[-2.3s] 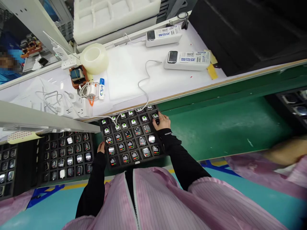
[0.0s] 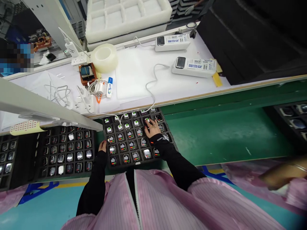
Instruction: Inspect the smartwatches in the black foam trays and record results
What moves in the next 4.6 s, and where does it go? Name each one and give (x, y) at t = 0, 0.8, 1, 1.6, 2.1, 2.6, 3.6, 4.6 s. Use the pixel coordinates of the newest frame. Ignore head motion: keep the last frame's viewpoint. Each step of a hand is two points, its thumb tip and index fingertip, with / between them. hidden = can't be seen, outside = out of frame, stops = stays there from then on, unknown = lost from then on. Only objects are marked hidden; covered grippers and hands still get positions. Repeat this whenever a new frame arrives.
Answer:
black foam tray of smartwatches: (135, 139) (138, 137) (138, 136) (137, 137) (135, 137) (138, 137) (141, 145) (138, 143)
left hand: (106, 141)/(106, 141) (106, 142)/(106, 141) (106, 142)/(106, 141) (107, 141)/(106, 141) (106, 142)/(107, 141) (105, 143)/(105, 143) (111, 139)/(108, 136) (114, 137)/(108, 130)
right hand: (146, 127)/(146, 120) (135, 129)/(133, 123) (133, 130)/(131, 124) (122, 134)/(119, 128) (160, 127)/(160, 123) (173, 135)/(172, 137) (152, 139)/(151, 136) (120, 133)/(119, 123)

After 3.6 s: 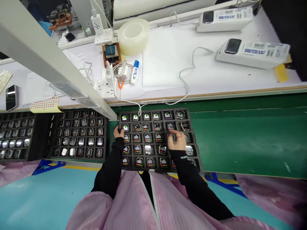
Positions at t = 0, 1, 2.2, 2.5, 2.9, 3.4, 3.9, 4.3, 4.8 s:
left hand: (122, 129)/(119, 126) (126, 127)/(121, 120) (118, 131)/(118, 129) stops
right hand: (171, 135)/(169, 131) (134, 124)/(135, 113) (145, 124)/(150, 112) (152, 123)/(161, 111) (153, 124)/(162, 112) (162, 121)/(171, 111) (177, 122)/(186, 114) (175, 119)/(182, 111) (167, 123)/(168, 113)

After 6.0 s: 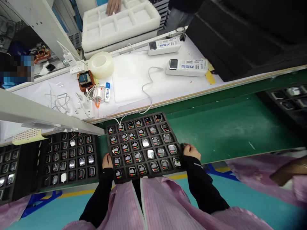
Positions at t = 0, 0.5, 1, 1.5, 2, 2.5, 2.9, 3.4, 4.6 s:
black foam tray of smartwatches: (141, 145) (139, 141) stops
left hand: (108, 156)/(110, 154) (110, 157)/(110, 154) (109, 156)/(111, 153) (113, 165)/(112, 162) (119, 170)/(113, 164) (120, 170)/(114, 163) (121, 169)/(114, 163) (119, 167)/(113, 162) (115, 164)/(111, 160)
right hand: (187, 146)/(184, 145) (182, 143)/(180, 144) (181, 143)/(179, 144) (182, 145)/(181, 145) (182, 145)/(182, 143) (140, 183)/(134, 170) (140, 186)/(136, 169) (147, 181)/(146, 165) (171, 169)/(175, 157)

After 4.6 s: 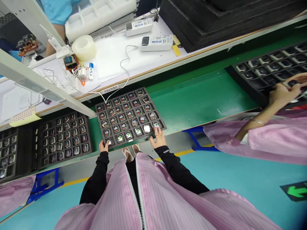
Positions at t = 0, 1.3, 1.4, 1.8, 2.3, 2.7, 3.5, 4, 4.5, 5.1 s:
left hand: (107, 142)/(103, 140) (106, 142)/(103, 141) (105, 142)/(103, 141) (106, 142)/(104, 141) (106, 140)/(103, 140) (109, 137)/(103, 137) (112, 133)/(105, 128) (113, 132)/(104, 127) (106, 138)/(101, 135) (103, 147)/(102, 142)
right hand: (152, 137)/(155, 127) (146, 128)/(145, 119) (144, 129)/(144, 120) (138, 133)/(136, 123) (128, 138)/(125, 128) (121, 143)/(117, 132) (116, 132)/(115, 123) (124, 128)/(123, 119) (130, 125)/(131, 117) (138, 121)/(140, 112)

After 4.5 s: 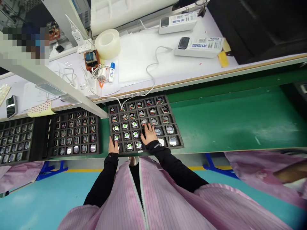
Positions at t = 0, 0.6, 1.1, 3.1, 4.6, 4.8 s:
left hand: (115, 141)/(110, 136) (110, 149)/(110, 144) (110, 150)/(109, 144) unknown
right hand: (142, 134)/(146, 124) (153, 131)/(157, 121) (161, 128)/(167, 119) (168, 120)/(172, 112) (135, 129)/(134, 120) (131, 130)/(129, 120)

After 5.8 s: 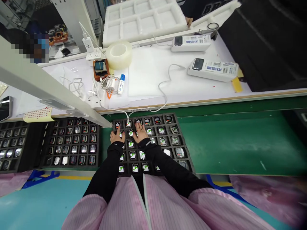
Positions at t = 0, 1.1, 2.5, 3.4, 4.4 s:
black foam tray of smartwatches: (147, 143) (147, 143) (146, 140) (146, 135) (146, 135)
left hand: (123, 133)/(118, 127) (115, 141)/(114, 136) (114, 158)/(114, 155) (117, 157)/(113, 149) (117, 157)/(113, 152)
right hand: (134, 133)/(136, 122) (153, 128)/(160, 119) (187, 149)/(184, 149) (137, 164)/(133, 158) (141, 165)/(136, 157)

